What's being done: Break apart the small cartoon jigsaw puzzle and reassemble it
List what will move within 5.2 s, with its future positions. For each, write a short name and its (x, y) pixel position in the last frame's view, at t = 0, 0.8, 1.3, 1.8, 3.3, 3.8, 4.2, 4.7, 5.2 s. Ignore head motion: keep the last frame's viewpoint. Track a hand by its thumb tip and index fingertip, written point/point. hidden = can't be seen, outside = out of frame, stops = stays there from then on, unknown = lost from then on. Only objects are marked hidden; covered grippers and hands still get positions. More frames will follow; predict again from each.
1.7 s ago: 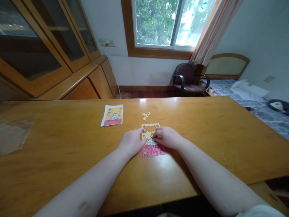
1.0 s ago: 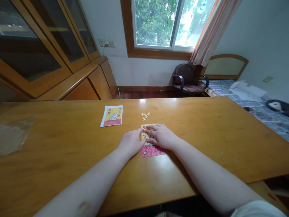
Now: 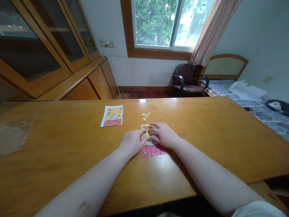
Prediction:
small yellow jigsaw piece: hidden (164, 133) (164, 133) (155, 135) (147, 131) hidden hidden hidden hidden
small yellow jigsaw piece: (149, 114) (149, 114) (149, 114) (149, 114) (149, 114) (149, 114) (149, 114) (159, 113) (170, 122)
right hand: (149, 138)/(148, 133) (167, 135)/(166, 135) (168, 136)/(165, 136) (157, 137)/(156, 137) (147, 138)/(147, 131) (146, 138)/(145, 128) (143, 133)/(143, 119) (150, 122)/(150, 114) (160, 133)/(161, 123)

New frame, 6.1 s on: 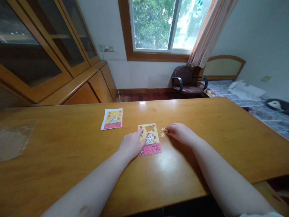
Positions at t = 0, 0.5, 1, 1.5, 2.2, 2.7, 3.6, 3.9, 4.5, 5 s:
yellow and pink cartoon jigsaw puzzle: (149, 139) (150, 140) (150, 140) (151, 141) (151, 143) (150, 145) stops
small yellow jigsaw piece: (166, 131) (167, 131) (160, 134) (155, 135) (154, 137) (152, 136) (153, 135) stops
left hand: (145, 139)/(142, 131) (146, 141)/(143, 132) (146, 141)/(143, 132) (147, 143)/(143, 134) (150, 148)/(148, 139) (151, 151)/(147, 141) (151, 150)/(150, 137) (152, 149)/(151, 137) (151, 147)/(150, 136) (151, 147)/(150, 140)
right hand: (169, 133)/(165, 132) (167, 133)/(166, 132) (162, 136)/(159, 134) (155, 137)/(155, 135) (155, 139)/(154, 139) (154, 142)/(152, 140) (155, 140)/(153, 136) (155, 139)/(153, 136) (155, 135)/(152, 132) (152, 135)/(151, 134)

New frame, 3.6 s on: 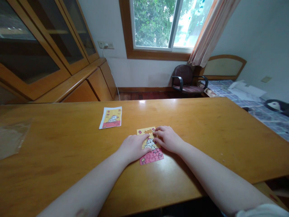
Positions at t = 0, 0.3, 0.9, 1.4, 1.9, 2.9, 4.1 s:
right hand: (154, 139)/(153, 135) (154, 139)/(153, 136) (155, 135)/(151, 131) (152, 134)/(150, 134) (154, 136)/(153, 136) (155, 133)/(152, 131) (154, 138)/(152, 137)

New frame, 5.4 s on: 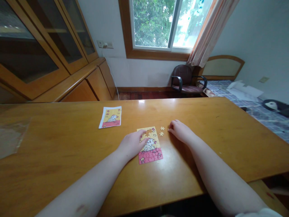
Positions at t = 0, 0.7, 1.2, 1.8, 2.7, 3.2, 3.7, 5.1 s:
small yellow jigsaw piece: (169, 127) (150, 132) (150, 134) (147, 132) stops
right hand: (169, 130)/(170, 129) (152, 137)/(150, 134) (155, 142)/(151, 138) (151, 145)/(147, 132) (151, 143)/(149, 132) stops

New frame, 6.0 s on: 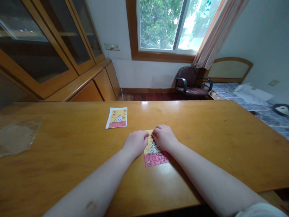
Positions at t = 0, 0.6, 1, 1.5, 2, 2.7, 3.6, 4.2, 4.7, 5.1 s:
left hand: (146, 138)/(149, 137) (146, 137)/(148, 137) (148, 136)/(151, 132) (149, 137)/(152, 133) (148, 135)/(152, 133) (148, 135)/(151, 132) (148, 135)/(149, 132) (148, 135)/(149, 132) (149, 136)/(151, 135) (150, 136)/(151, 134)
right hand: (153, 134)/(153, 135) (154, 133)/(154, 135) (154, 134)/(155, 136) (154, 134)/(156, 134) (153, 132)/(154, 132) (155, 133)/(151, 133) (154, 134)/(153, 134) (154, 134)/(152, 135) (157, 132)/(156, 133) (164, 128)/(164, 130)

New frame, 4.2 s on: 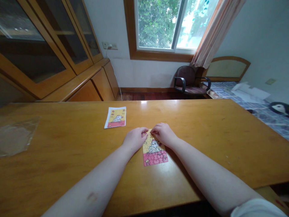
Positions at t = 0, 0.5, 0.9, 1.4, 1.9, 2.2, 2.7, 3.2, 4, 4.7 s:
small yellow jigsaw piece: hidden hidden hidden (164, 134) (165, 134) (162, 129) (154, 130) (154, 133) (154, 133) hidden
left hand: (147, 134)/(148, 131) (148, 135)/(149, 135) (149, 135)/(150, 133) (148, 135)/(150, 133) (148, 135)/(150, 134) (151, 138)/(151, 131) (153, 143)/(153, 132) stops
right hand: (153, 133)/(151, 134) (156, 131)/(155, 132) (163, 127)/(162, 129) (167, 136)/(165, 136) (168, 136)/(166, 137) (166, 131)/(163, 132) (158, 130)/(155, 131) (156, 134)/(155, 133) (156, 133)/(154, 134) (166, 127)/(166, 128)

